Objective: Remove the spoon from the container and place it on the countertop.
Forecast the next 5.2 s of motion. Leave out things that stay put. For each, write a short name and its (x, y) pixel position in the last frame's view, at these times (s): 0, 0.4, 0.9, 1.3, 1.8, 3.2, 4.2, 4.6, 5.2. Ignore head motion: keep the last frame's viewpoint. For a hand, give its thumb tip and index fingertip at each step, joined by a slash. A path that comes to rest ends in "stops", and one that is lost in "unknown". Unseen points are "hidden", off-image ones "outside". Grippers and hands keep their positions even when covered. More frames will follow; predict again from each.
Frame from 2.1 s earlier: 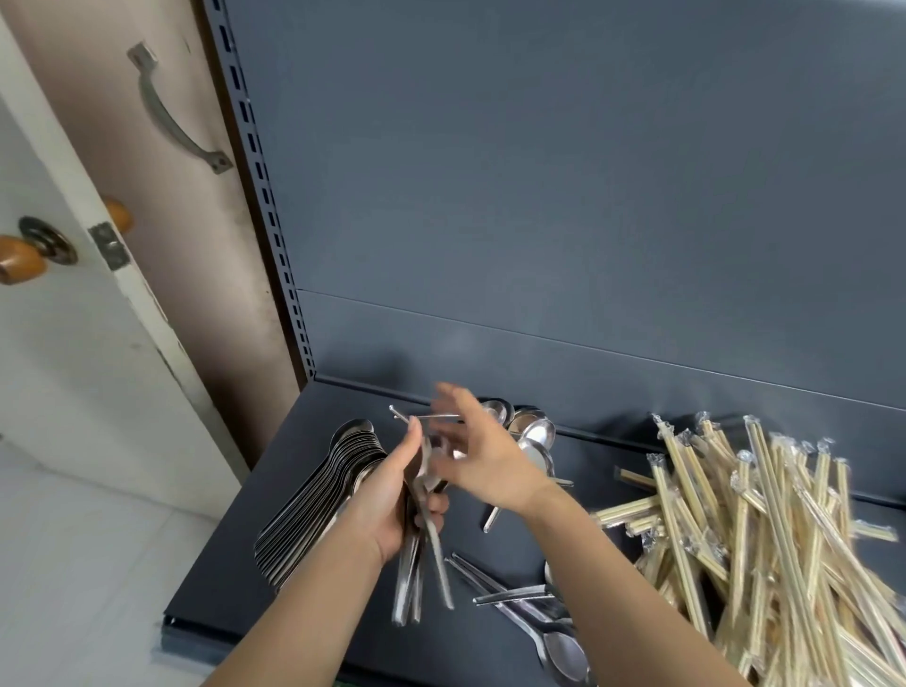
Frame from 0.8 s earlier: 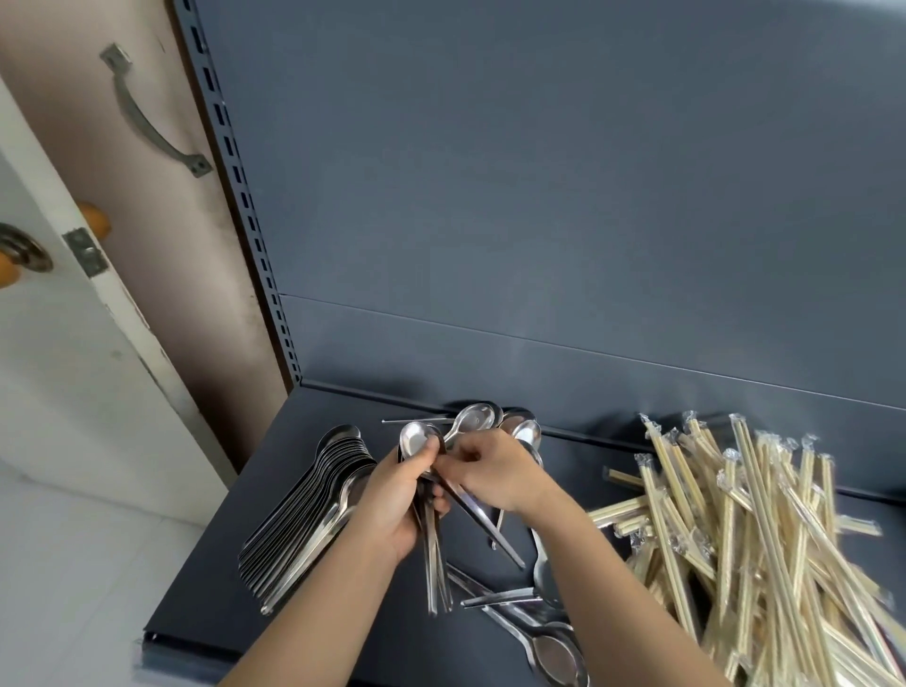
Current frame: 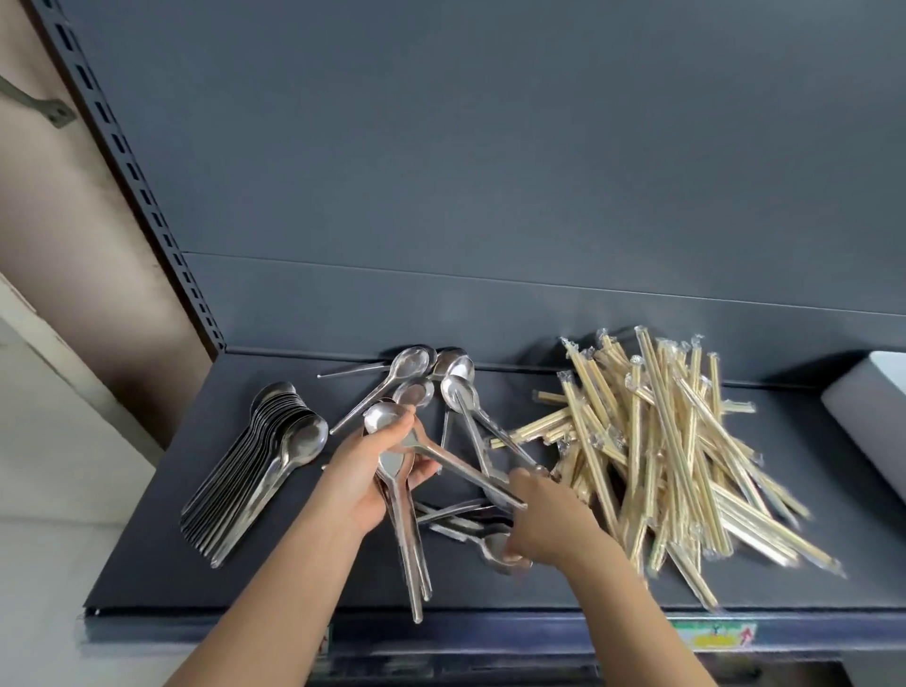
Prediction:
bunch of metal spoons: (399, 496) (406, 486) (431, 500) (419, 488) (406, 477) (394, 475) (387, 461) (378, 460) (370, 453)
few metal spoons: (484, 535) (481, 463) (445, 486) hidden hidden hidden hidden hidden hidden
metal spoon: hidden (504, 495) (504, 495) (504, 495) (507, 498) (447, 396) (387, 450) hidden hidden
few metal spoons: (464, 404) (464, 404) (464, 404) (464, 404) (464, 404) (464, 404) (461, 401) (449, 385) (470, 371)
left hand: (422, 416)/(427, 419) (431, 438)/(437, 428) (449, 397)/(487, 442) (458, 432)/(469, 437) (436, 419)/(443, 418) (418, 438)/(420, 406) (391, 411)/(396, 389) (393, 387)/(389, 388) (384, 385)/(380, 382)
right hand: (512, 541)/(516, 501) (520, 417)/(518, 431) (469, 401)/(478, 402) (495, 407)/(507, 427) (506, 494)/(522, 489) (463, 378)/(484, 343) (487, 420)/(481, 406) (446, 384)/(452, 395) (479, 365)/(485, 370)

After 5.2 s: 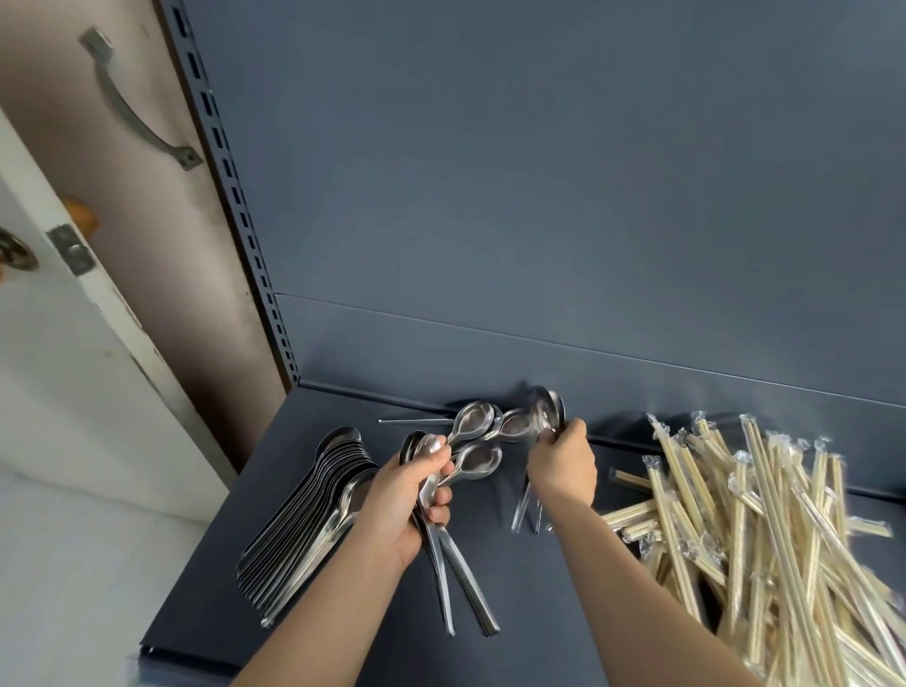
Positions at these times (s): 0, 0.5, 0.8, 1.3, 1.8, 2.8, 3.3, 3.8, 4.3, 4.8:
bunch of metal spoons: (432, 524) (411, 536) (426, 528) (438, 554) (440, 552) (404, 507) (417, 501) (441, 454) (480, 508) (476, 519)
few metal spoons: (542, 439) (520, 450) (523, 412) (475, 482) (456, 568) hidden hidden hidden hidden hidden
few metal spoons: (464, 426) (464, 426) (464, 426) (464, 426) (464, 426) (468, 429) (489, 418) (496, 414) (542, 494) (544, 512)
left hand: (453, 451)/(449, 446) (431, 456)/(425, 452) (445, 443)/(440, 448) (450, 461)/(458, 470) (435, 463)/(451, 465) (417, 449)/(432, 442) (430, 440)/(440, 435) (458, 390)/(448, 375) (490, 410)/(516, 437) (485, 426)/(512, 449)
right hand: (554, 435)/(559, 439) (510, 452)/(514, 458) (518, 411)/(522, 430) (446, 479)/(450, 476) (438, 487)/(444, 484) (465, 412)/(531, 425) (510, 407)/(512, 409) (508, 391)/(515, 387) (473, 446)/(501, 441) (465, 454)/(501, 460)

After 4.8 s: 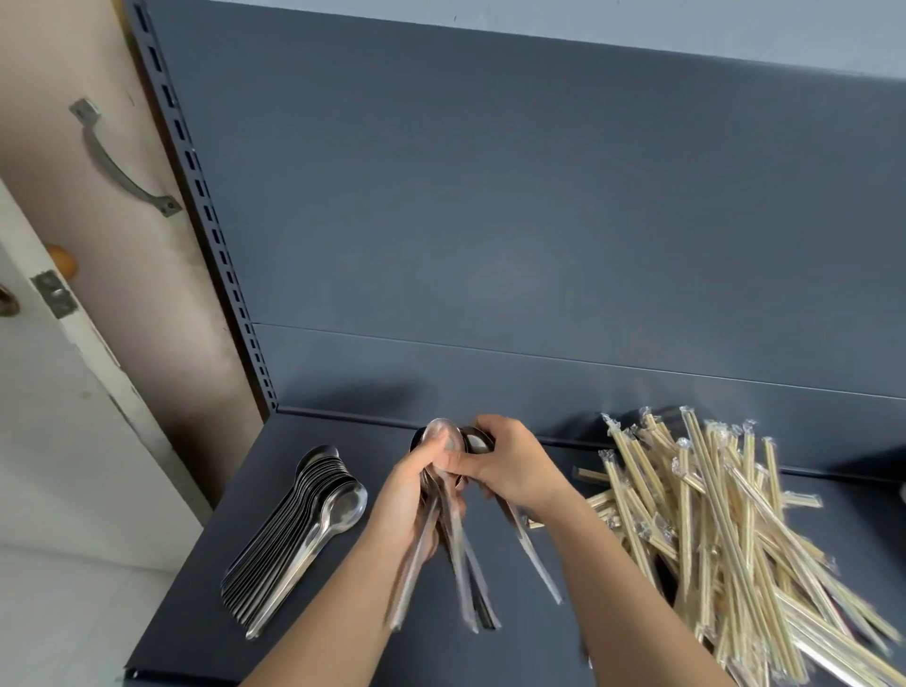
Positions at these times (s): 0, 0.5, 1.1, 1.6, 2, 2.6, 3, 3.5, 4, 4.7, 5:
bunch of metal spoons: (446, 513) (450, 509) (453, 513) (387, 520) (360, 556) (419, 486) (451, 528) (442, 510) (459, 529) (428, 515) (381, 537)
few metal spoons: (503, 496) (471, 487) (453, 528) hidden hidden hidden hidden hidden hidden hidden hidden
left hand: (450, 427)/(474, 445) (441, 420)/(458, 428) (462, 446)/(463, 426) (402, 463)/(400, 454) (380, 491)/(371, 487) (421, 496)/(413, 468) (453, 552)/(435, 500) (454, 527)/(440, 478) (471, 500)/(461, 466) (445, 473)/(425, 463) (384, 485)/(382, 475)
right hand: (434, 454)/(467, 458) (457, 403)/(486, 418) (462, 402)/(438, 419) (380, 503)/(364, 529) (353, 539)/(346, 525) (441, 499)/(455, 500) (458, 539)/(469, 510) (452, 533)/(465, 528) (433, 506)/(445, 544) (407, 529)/(413, 527) (369, 569)/(355, 561)

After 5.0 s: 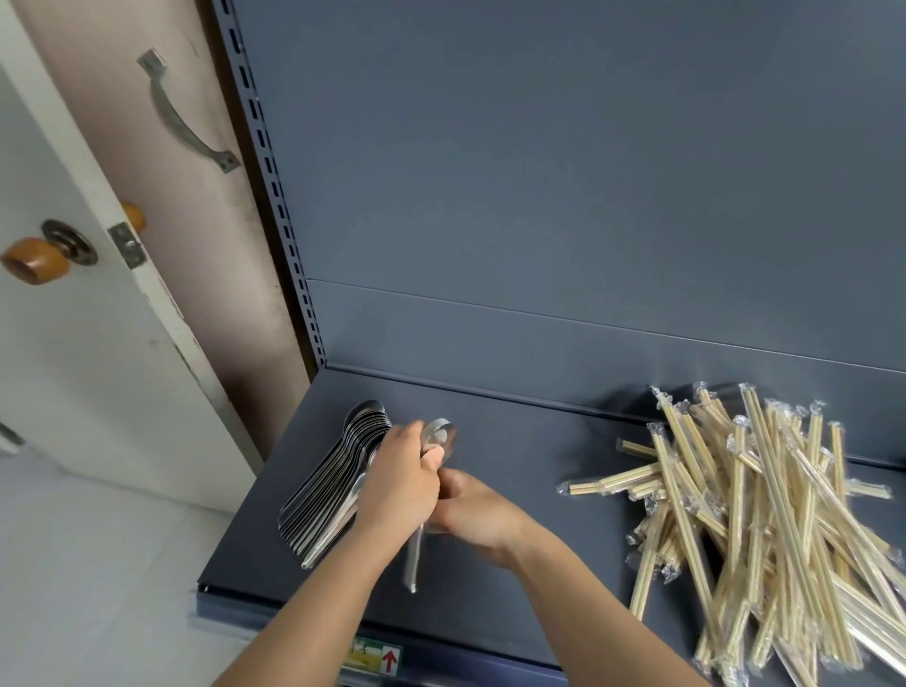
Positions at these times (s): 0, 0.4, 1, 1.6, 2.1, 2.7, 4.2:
bunch of metal spoons: (426, 489) (412, 462) (393, 450) (403, 442) (436, 477) (441, 479) (437, 389)
left hand: (430, 440)/(427, 431) (393, 468)/(388, 445) (402, 477)/(368, 405) (417, 418)/(412, 402) (421, 483)/(424, 436) (418, 485)/(416, 451) (414, 385)/(404, 368)
right hand: (415, 517)/(401, 508) (416, 465)/(406, 452) (406, 447)/(420, 430) (391, 498)/(384, 465) (436, 507)/(457, 470) (451, 500)/(455, 465) (458, 407)/(474, 386)

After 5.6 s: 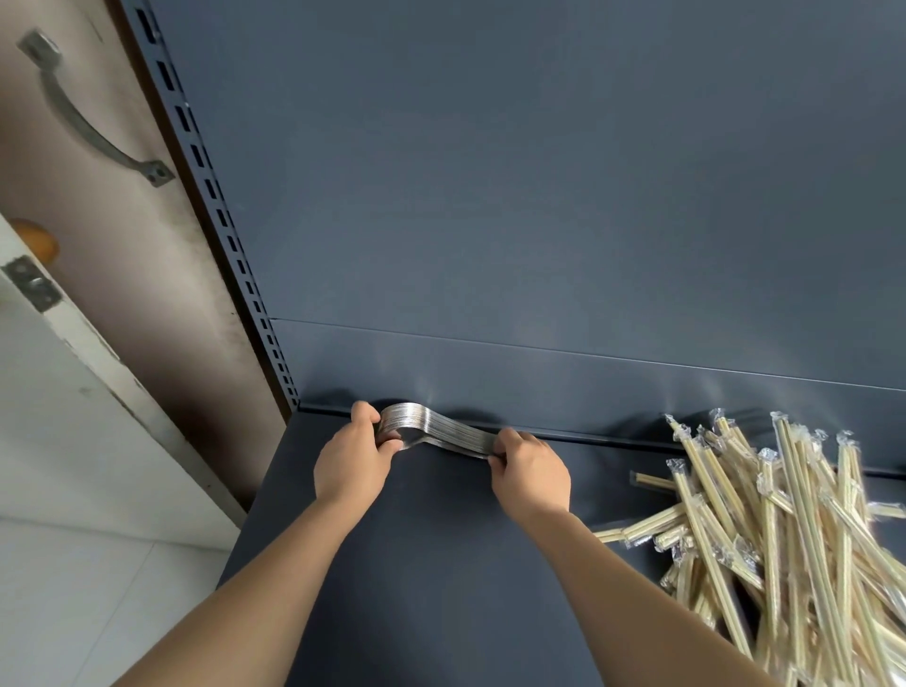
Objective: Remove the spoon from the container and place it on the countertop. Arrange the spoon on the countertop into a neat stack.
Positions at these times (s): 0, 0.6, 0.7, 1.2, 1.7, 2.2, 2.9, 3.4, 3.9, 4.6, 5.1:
bundle of wrapped chopsticks: (814, 538) (814, 538) (814, 538) (814, 538) (814, 538) (814, 538) (814, 538) (814, 538) (838, 526) outside outside
left hand: (392, 434)/(370, 421) (400, 446)/(376, 417) (393, 453)/(375, 417) (396, 431)/(368, 432) (396, 443)/(369, 431) (391, 454)/(371, 409) (559, 520)/(561, 467) (861, 611)/(782, 526) (831, 544)/(793, 456) (876, 476)/(857, 458) (876, 459)/(858, 432)
right hand: (497, 448)/(502, 447) (492, 452)/(498, 448) (491, 451)/(496, 447) (496, 443)/(501, 442) (492, 448)/(500, 443) (502, 459)/(507, 444) (671, 525)/(676, 483) (881, 620)/(890, 569) (891, 574)/(897, 572) outside outside/(895, 506)

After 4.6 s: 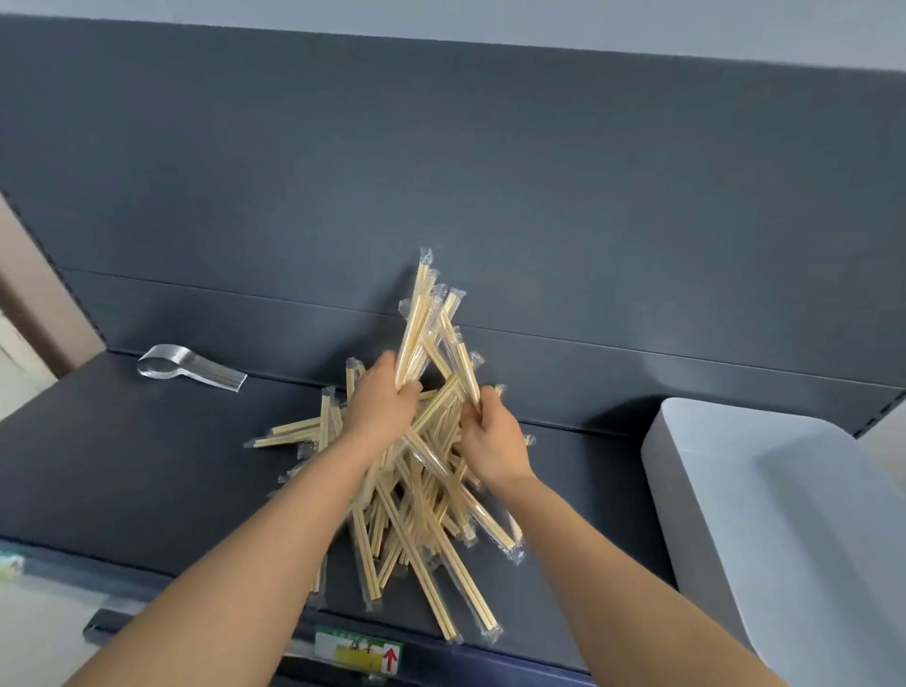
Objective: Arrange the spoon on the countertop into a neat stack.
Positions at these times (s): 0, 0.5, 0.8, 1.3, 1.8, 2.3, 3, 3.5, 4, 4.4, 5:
bundle of wrapped chopsticks: (432, 375) (408, 379) (426, 366) (511, 358) (611, 313) (619, 373) (604, 514) (540, 459) stops
bundle of wrapped chopsticks: hidden hidden hidden (430, 464) (430, 464) (430, 464) (430, 464) (415, 468) (409, 461) (436, 441) (492, 426)
left hand: (413, 378)/(412, 368) (414, 365)/(413, 348) (400, 341)/(393, 323) (507, 392)/(513, 346) (588, 384)/(607, 385) (599, 424)/(605, 412) (506, 419)/(489, 382) (418, 440)/(346, 390) (406, 438)/(388, 382) (447, 429)/(415, 357) (508, 411)/(478, 363)
right hand: (468, 405)/(466, 418) (404, 405)/(408, 395) (461, 354)/(457, 367) (481, 343)/(496, 355) (553, 323)/(585, 343) (579, 366)/(587, 379) (564, 471)/(600, 459) (425, 437)/(458, 442) (416, 414)/(420, 431) (419, 391)/(439, 405) (475, 379)/(488, 376)

